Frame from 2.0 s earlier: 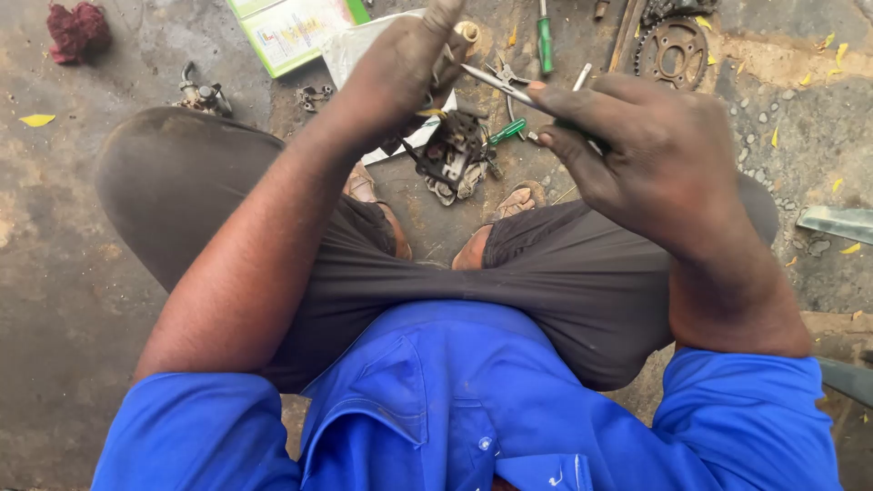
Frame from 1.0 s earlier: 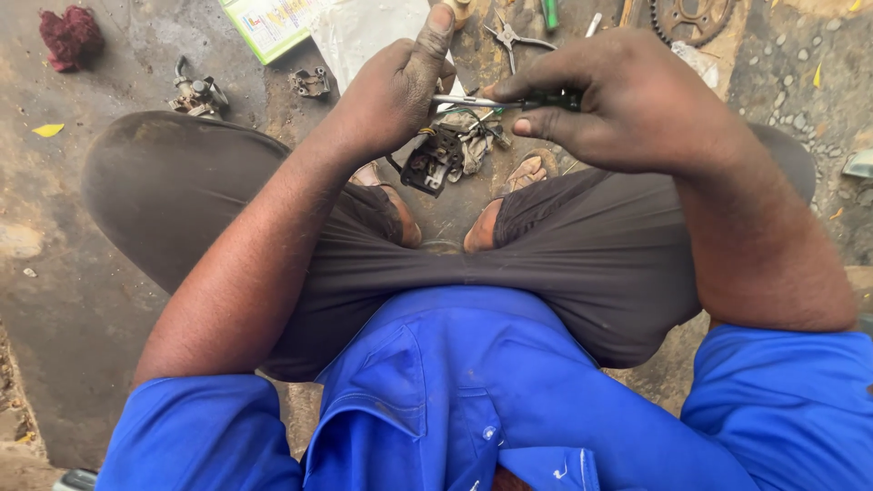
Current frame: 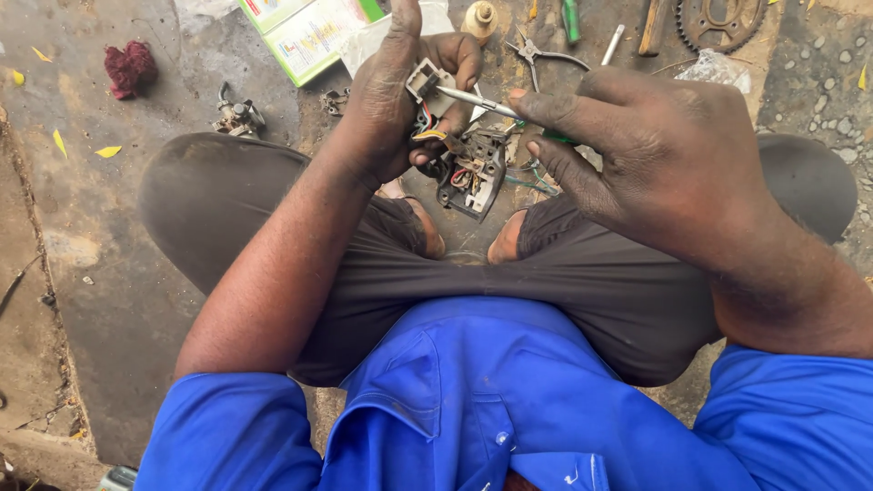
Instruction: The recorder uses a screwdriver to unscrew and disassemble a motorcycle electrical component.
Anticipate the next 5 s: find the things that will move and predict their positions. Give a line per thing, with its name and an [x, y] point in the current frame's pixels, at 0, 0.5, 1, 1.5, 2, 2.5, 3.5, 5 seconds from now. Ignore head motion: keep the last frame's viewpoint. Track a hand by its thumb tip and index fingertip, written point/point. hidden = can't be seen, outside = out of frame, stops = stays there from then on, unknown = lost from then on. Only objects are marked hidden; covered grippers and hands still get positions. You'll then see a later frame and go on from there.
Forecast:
green-handled screwdriver: [507, 112] [515, 98] [509, 89] [505, 91] [501, 90] [477, 81] [465, 80] [486, 88]
black motorcycle switch assembly with wires: [453, 147] [461, 131] [459, 118] [450, 109] [450, 107] [444, 109] [436, 108] [443, 111]
left hand: outside/[464, 93] outside/[472, 65] outside/[459, 50] outside/[456, 59] [369, 8]/[461, 62] [375, 1]/[461, 48] outside/[452, 34] outside/[442, 48]
right hand: [530, 149]/[520, 103] [531, 132]/[529, 90] [527, 121]/[519, 79] [532, 129]/[519, 83] [527, 128]/[513, 84] [502, 124]/[483, 76] [493, 122]/[476, 79] [507, 123]/[491, 80]

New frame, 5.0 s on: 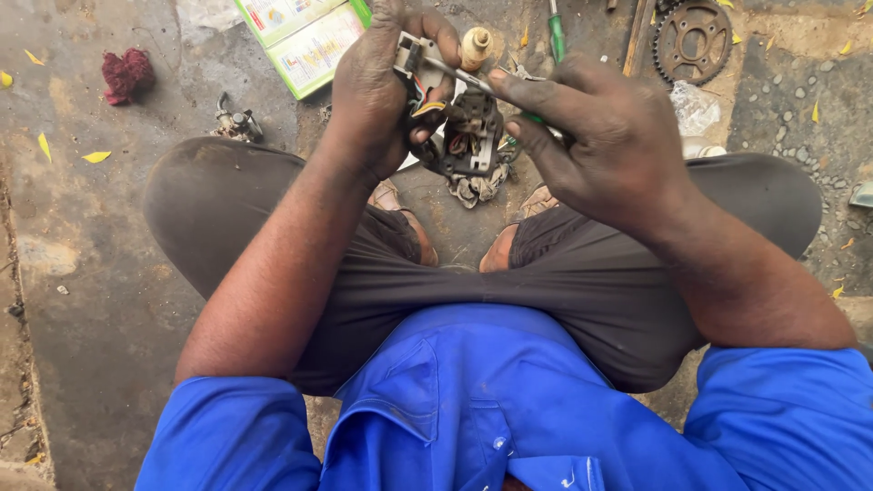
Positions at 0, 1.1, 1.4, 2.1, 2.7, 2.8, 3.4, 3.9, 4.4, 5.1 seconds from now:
green-handled screwdriver: [491, 91] [499, 125] [489, 122] [456, 108] [435, 98] [436, 97] [441, 98] [483, 102] [474, 104] [472, 81]
black motorcycle switch assembly with wires: [447, 115] [453, 150] [450, 149] [435, 115] [420, 86] [421, 84] [427, 80] [444, 110] [438, 108] [439, 101]
left hand: outside/[448, 55] outside/[464, 106] [422, 3]/[448, 105] [361, 0]/[418, 67] [330, 9]/[395, 51] [328, 7]/[393, 46] outside/[397, 40] [401, 4]/[433, 48] outside/[422, 50] [388, 2]/[417, 25]
right hand: [509, 125]/[496, 84] [524, 162]/[506, 114] [515, 151]/[493, 113] [474, 148]/[461, 100] [454, 137]/[441, 95] [453, 135]/[441, 94] [451, 137]/[447, 87] [489, 120]/[475, 78] [478, 118]/[467, 81] [481, 110]/[475, 68]

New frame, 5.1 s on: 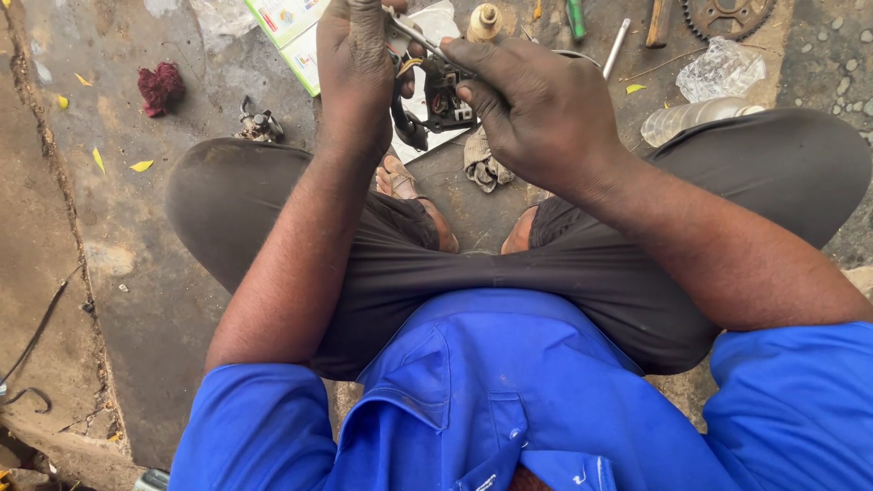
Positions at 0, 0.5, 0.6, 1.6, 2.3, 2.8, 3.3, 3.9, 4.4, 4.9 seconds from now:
green-handled screwdriver: [447, 60] [446, 52] [445, 50] [466, 61] [463, 74] [449, 65] [465, 70] [496, 60] [494, 66] [466, 84]
black motorcycle switch assembly with wires: [428, 85] [430, 85] [428, 84] [426, 78] [430, 98] [424, 98] [428, 89] [446, 80] [432, 104] [427, 97]
left hand: outside/[398, 7] outside/[407, 15] outside/[403, 21] outside/[400, 18] [389, 6]/[415, 41] outside/[408, 33] outside/[414, 32] outside/[448, 24] outside/[452, 51] outside/[428, 37]
right hand: [461, 90]/[448, 46] [482, 83]/[436, 36] [490, 78]/[443, 39] [481, 83]/[459, 45] [486, 103]/[458, 63] [468, 97]/[450, 57] [477, 91]/[455, 53] [509, 88]/[502, 47] [508, 97]/[493, 54] [482, 117]/[483, 78]

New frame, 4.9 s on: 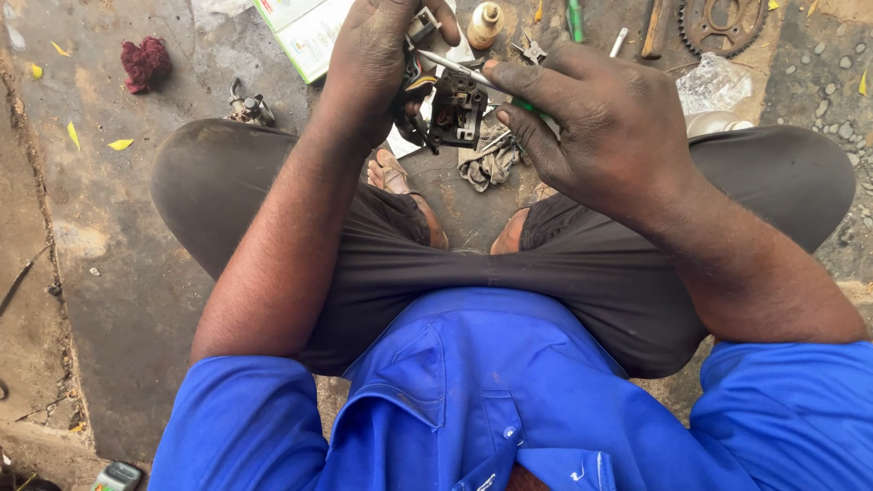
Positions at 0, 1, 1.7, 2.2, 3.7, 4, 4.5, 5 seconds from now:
green-handled screwdriver: [484, 80] [491, 104] [469, 78] [517, 56] [561, 17] [563, 23] [568, 30] [563, 43]
black motorcycle switch assembly with wires: [439, 93] [444, 118] [434, 85] [452, 79] [506, 80] [500, 80] [495, 96] [493, 102]
left hand: outside/[443, 32] [435, 5]/[457, 57] outside/[423, 16] outside/[449, 23] [508, 80]/[507, 58] [499, 71]/[494, 51] [502, 82]/[501, 72] [499, 85]/[492, 86]
right hand: [497, 115]/[502, 76] [519, 138]/[500, 98] [482, 113]/[481, 79] [524, 84]/[526, 55] [528, 59]/[525, 29] [522, 66]/[525, 18] [540, 56]/[531, 29] [534, 67]/[521, 41]

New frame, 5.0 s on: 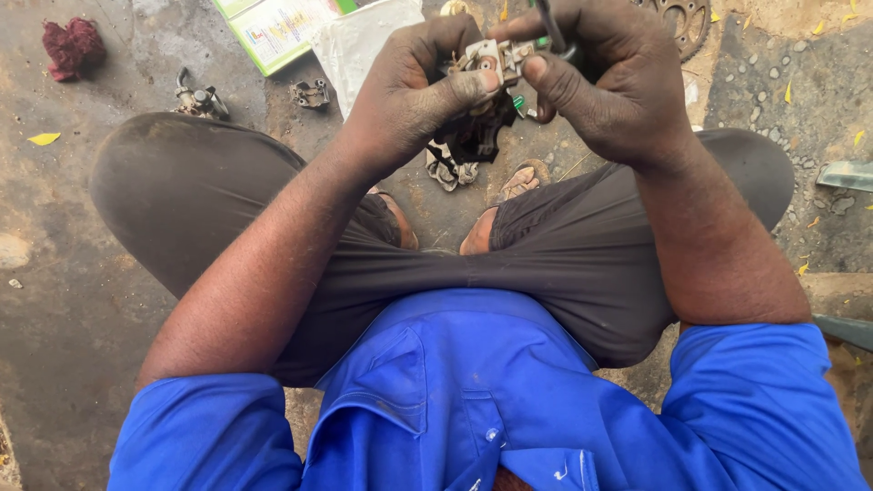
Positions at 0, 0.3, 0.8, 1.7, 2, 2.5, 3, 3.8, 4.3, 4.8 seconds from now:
green-handled screwdriver: [558, 44] [549, 52] [549, 53] [568, 70] [597, 57] [574, 84] [578, 35] [487, 47] [482, 43] [482, 34]
black motorcycle switch assembly with wires: [486, 98] [485, 109] [491, 118] [481, 110] [487, 105] [480, 102] [487, 95] [436, 54] [429, 66] [430, 59]
left hand: [494, 82]/[482, 82] [503, 91]/[499, 88] [522, 109]/[522, 77] [492, 73]/[481, 90] [502, 80]/[483, 80] [509, 101]/[496, 72] [503, 88]/[505, 64] [434, 21]/[427, 15] [427, 26]/[428, 24] [432, 15]/[430, 13]
right hand: [529, 65]/[516, 38] [531, 76]/[520, 55] [530, 69]/[520, 58] [501, 87]/[517, 54] [531, 74]/[525, 32] [510, 69]/[502, 56] [523, 41]/outside [529, 89]/[498, 50] [538, 81]/[483, 40] [509, 68]/[491, 36]

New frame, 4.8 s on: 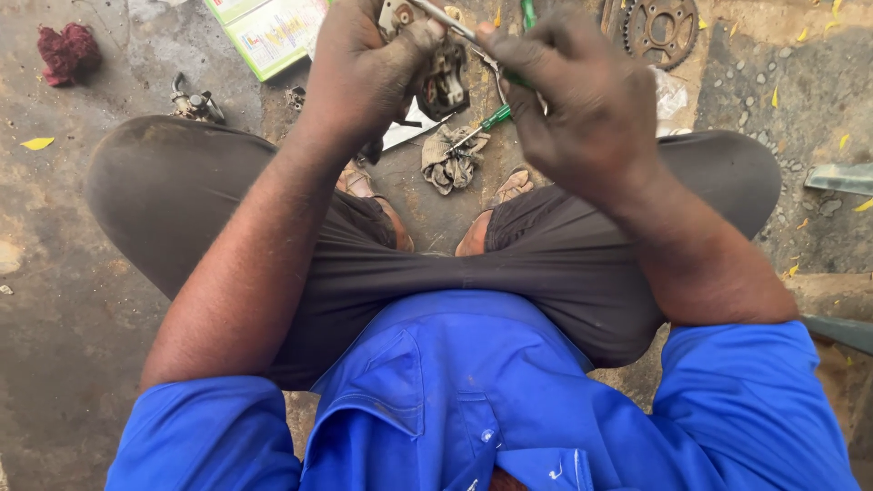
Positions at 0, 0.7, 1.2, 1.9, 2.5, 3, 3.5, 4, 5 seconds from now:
green-handled screwdriver: [480, 41] [524, 58] [539, 41] [521, 61] [510, 75] [515, 57] [512, 63] [491, 56] [470, 73]
black motorcycle switch assembly with wires: [428, 65] [471, 115] [471, 100] [439, 104] [445, 91] [437, 87] [430, 89] [436, 64] [432, 72]
left hand: [430, 23]/[428, 21] [476, 49]/[501, 97] [442, 8]/[482, 70] [439, 16]/[456, 60] [463, 60]/[440, 50] [457, 51]/[440, 27] [449, 50]/[449, 35] outside/[413, 25] outside/[418, 28]
right hand: [506, 75]/[489, 43] [497, 90]/[516, 70] [527, 54]/[517, 29] [552, 90]/[539, 69] [509, 92]/[497, 52] [544, 98]/[529, 56] [514, 95]/[508, 53] [497, 84]/[501, 47] [463, 106]/[464, 59]

